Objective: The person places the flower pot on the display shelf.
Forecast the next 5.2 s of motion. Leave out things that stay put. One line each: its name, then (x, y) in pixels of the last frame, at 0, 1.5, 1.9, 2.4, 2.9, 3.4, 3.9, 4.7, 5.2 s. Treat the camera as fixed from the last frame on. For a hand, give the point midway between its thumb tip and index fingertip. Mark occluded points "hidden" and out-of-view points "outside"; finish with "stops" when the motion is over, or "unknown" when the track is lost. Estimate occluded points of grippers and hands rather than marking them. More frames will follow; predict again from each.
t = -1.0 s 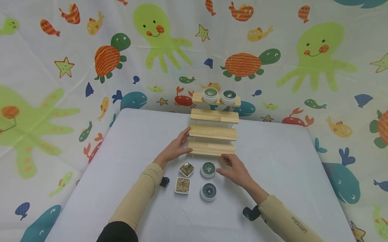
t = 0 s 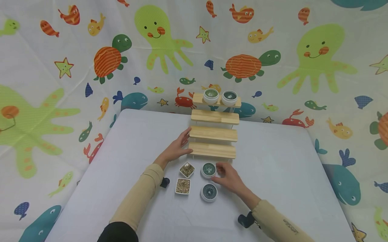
round white pot with green succulent: (209, 170) (210, 169) (211, 168) (210, 165) (216, 142) (215, 130) (215, 127) (213, 123) (213, 117)
right hand: (210, 172) (208, 172) (209, 171) (209, 168) (215, 145) (213, 133) (213, 129) (212, 125) (211, 119)

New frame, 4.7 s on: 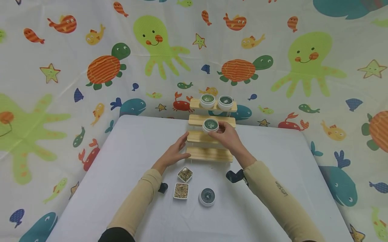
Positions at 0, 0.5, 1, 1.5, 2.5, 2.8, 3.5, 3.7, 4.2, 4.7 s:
round white pot with green succulent: (210, 126) (210, 120) (209, 117) stops
right hand: (209, 128) (208, 122) (207, 119) (206, 118) (205, 119) (204, 119) (207, 119) (210, 122) (212, 133) (213, 144)

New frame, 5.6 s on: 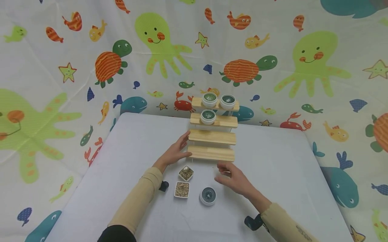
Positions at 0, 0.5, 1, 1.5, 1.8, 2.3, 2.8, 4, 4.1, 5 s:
round white pot with blue-green succulent: (208, 196) (208, 196) (208, 196) (208, 196) (209, 195) (208, 195) (210, 184) (218, 154) (220, 152) (226, 134)
right hand: (213, 173) (211, 186) (210, 191) (207, 196) (206, 197) (207, 197) (209, 187) (216, 156) (217, 153) (224, 135)

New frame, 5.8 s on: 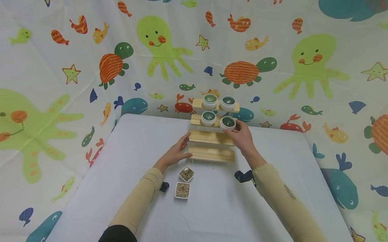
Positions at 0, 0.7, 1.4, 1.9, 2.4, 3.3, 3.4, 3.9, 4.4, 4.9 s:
right hand: (226, 125) (225, 123) (224, 123) (225, 123) (227, 124) (220, 151) (217, 155) (206, 166) (205, 167) (198, 170)

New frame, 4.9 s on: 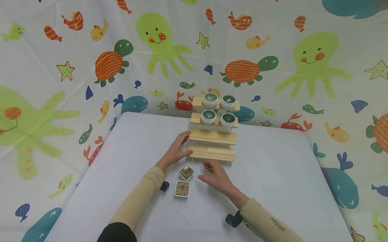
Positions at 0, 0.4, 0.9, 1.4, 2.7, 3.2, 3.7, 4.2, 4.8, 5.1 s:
right hand: (198, 170) (196, 170) (194, 171) (192, 173) (193, 174) (191, 174) (188, 175) (185, 174) stops

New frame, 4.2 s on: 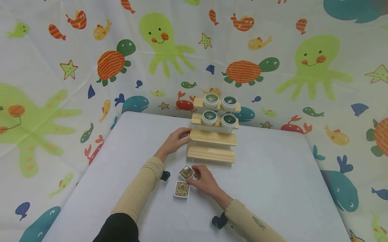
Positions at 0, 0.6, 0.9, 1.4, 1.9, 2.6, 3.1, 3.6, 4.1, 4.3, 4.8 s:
square white pot with pebbles: (187, 173) (187, 172) (187, 172) (188, 170) (192, 167) (199, 154) (202, 144) (204, 139) (205, 136) stops
right hand: (185, 174) (186, 173) (185, 172) (185, 172) (189, 169) (196, 156) (200, 146) (201, 141) (202, 137) stops

